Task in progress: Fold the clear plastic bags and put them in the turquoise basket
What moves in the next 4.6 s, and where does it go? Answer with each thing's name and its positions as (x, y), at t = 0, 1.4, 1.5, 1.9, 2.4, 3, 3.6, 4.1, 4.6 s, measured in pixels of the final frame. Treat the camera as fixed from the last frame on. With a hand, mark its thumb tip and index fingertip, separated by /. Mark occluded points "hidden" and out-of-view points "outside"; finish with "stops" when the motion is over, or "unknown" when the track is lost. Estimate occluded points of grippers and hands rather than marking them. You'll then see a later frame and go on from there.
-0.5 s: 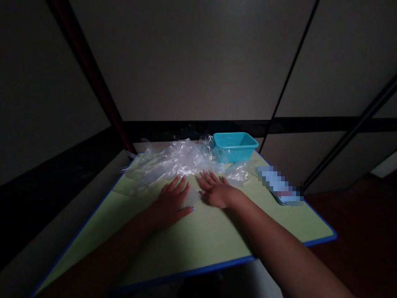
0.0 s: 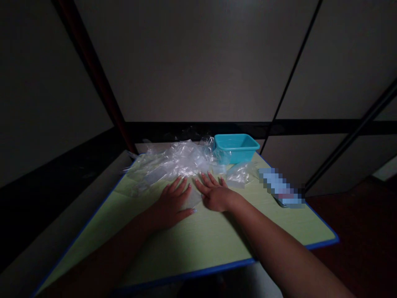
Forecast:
clear plastic bag: (195, 199) (195, 199) (195, 199) (187, 198) (185, 201) (190, 200) (181, 202) stops
left hand: (193, 212)/(192, 188) (190, 211)/(186, 178) (185, 193)/(183, 174) (186, 196)/(189, 183) (178, 186)/(179, 173) (192, 203)/(193, 180) (204, 219)/(206, 188) (201, 207)/(198, 187) (180, 185)/(180, 173)
right hand: (204, 199)/(196, 179) (198, 202)/(191, 186) (199, 203)/(192, 186) (200, 202)/(197, 182) (193, 202)/(188, 183) (196, 204)/(191, 185) (192, 211)/(185, 187) (192, 210)/(190, 184) (193, 200)/(191, 177)

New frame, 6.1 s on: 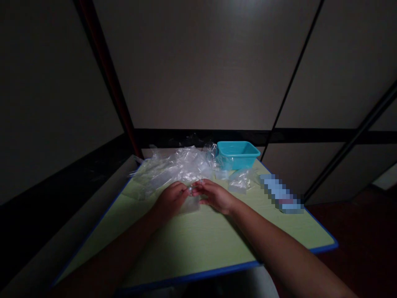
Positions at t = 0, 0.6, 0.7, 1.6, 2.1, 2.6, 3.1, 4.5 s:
clear plastic bag: (190, 199) (192, 200) (193, 201) (183, 186) (184, 203) (186, 213) (189, 210) (194, 215)
left hand: (190, 190)/(189, 196) (195, 215)/(193, 186) (195, 214)/(196, 190) (175, 177)/(186, 176) (185, 185)/(199, 188) (191, 195)/(205, 207) (190, 196)/(201, 206) (188, 206)/(184, 200)
right hand: (200, 184)/(195, 185) (202, 181)/(196, 184) (203, 180)/(196, 184) (205, 180)/(205, 173) (201, 183)/(200, 183) (196, 192)/(199, 193) (201, 190)/(205, 193) (201, 209)/(198, 208)

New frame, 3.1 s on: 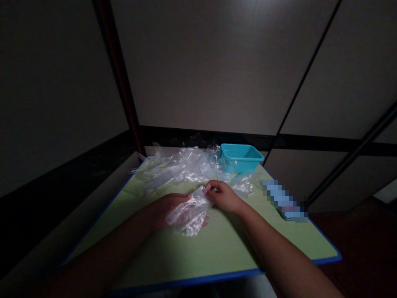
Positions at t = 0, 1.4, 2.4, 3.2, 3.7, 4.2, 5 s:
clear plastic bag: (190, 211) (195, 217) (191, 219) (193, 219) (194, 218) (194, 217) (197, 214)
left hand: (193, 197)/(203, 208) (189, 207)/(186, 201) (188, 203)/(187, 204) (185, 204)/(187, 204) (188, 206)/(188, 204) (187, 205)/(188, 205) (198, 211)/(194, 215)
right hand: (203, 191)/(207, 195) (203, 211)/(200, 210) (187, 214)/(190, 208) (201, 214)/(197, 212) (200, 215)/(198, 211) (201, 218)/(200, 213) (201, 210)/(200, 207)

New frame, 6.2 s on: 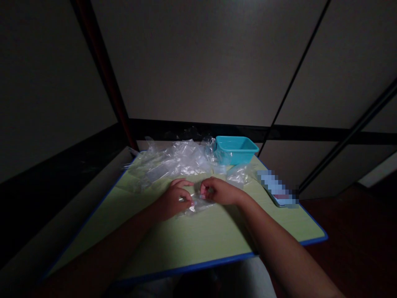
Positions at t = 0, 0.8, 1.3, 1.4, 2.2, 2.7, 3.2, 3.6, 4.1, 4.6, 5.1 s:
left hand: (191, 203)/(190, 206) (192, 207)/(191, 207) (190, 194)/(190, 199) (190, 194)/(190, 199) (191, 199)/(191, 202) (192, 196)/(191, 200) (191, 195)/(190, 198) (186, 200)/(191, 191) (190, 201)/(192, 197) (190, 203)/(196, 196) (189, 199)/(192, 202)
right hand: (205, 197)/(203, 198) (204, 215)/(204, 204) (199, 205)/(202, 198) (199, 209)/(202, 199) (198, 216)/(202, 202) (195, 211)/(199, 198) (196, 206)/(199, 199) (196, 205)/(198, 200) (194, 203)/(197, 199) (195, 202)/(197, 200) (196, 205)/(198, 199)

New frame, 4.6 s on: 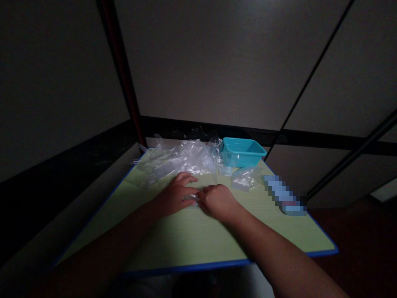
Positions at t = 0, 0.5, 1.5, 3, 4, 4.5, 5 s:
left hand: (195, 202)/(201, 195) (194, 198)/(197, 201) (195, 200)/(202, 200) (196, 196)/(201, 196) (186, 191)/(188, 190) (191, 194)/(185, 197) (188, 194)/(184, 198)
right hand: (200, 201)/(202, 200) (201, 205)/(202, 199) (203, 208)/(205, 201) (206, 207)/(206, 202) (198, 207)/(203, 203) (199, 203)/(201, 202) (199, 196)/(204, 196)

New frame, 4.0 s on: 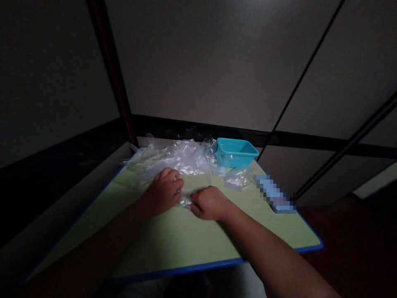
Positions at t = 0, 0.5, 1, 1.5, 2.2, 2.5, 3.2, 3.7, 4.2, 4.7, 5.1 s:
clear plastic bag: (185, 201) (186, 199) (186, 199) (186, 199) (185, 200) (184, 200) (183, 201) (182, 200) (184, 200) (196, 196) (199, 199)
left hand: (179, 192)/(181, 191) (184, 195)/(178, 198) (180, 195)/(177, 199) (184, 200)/(182, 198) (182, 201)/(177, 203) (180, 199)/(176, 201) (176, 208)/(174, 203) (174, 198)/(171, 197) (182, 196)/(183, 177) (193, 202)/(199, 180) (197, 214)/(201, 192)
right hand: (191, 208)/(196, 204) (192, 204)/(194, 203) (192, 197)/(197, 197) (192, 198)/(197, 198) (190, 198)/(196, 199) (190, 199)/(196, 198) (190, 199)/(196, 197) (186, 204)/(195, 198) (188, 201)/(195, 197) (206, 185)/(208, 187) (207, 187)/(207, 196)

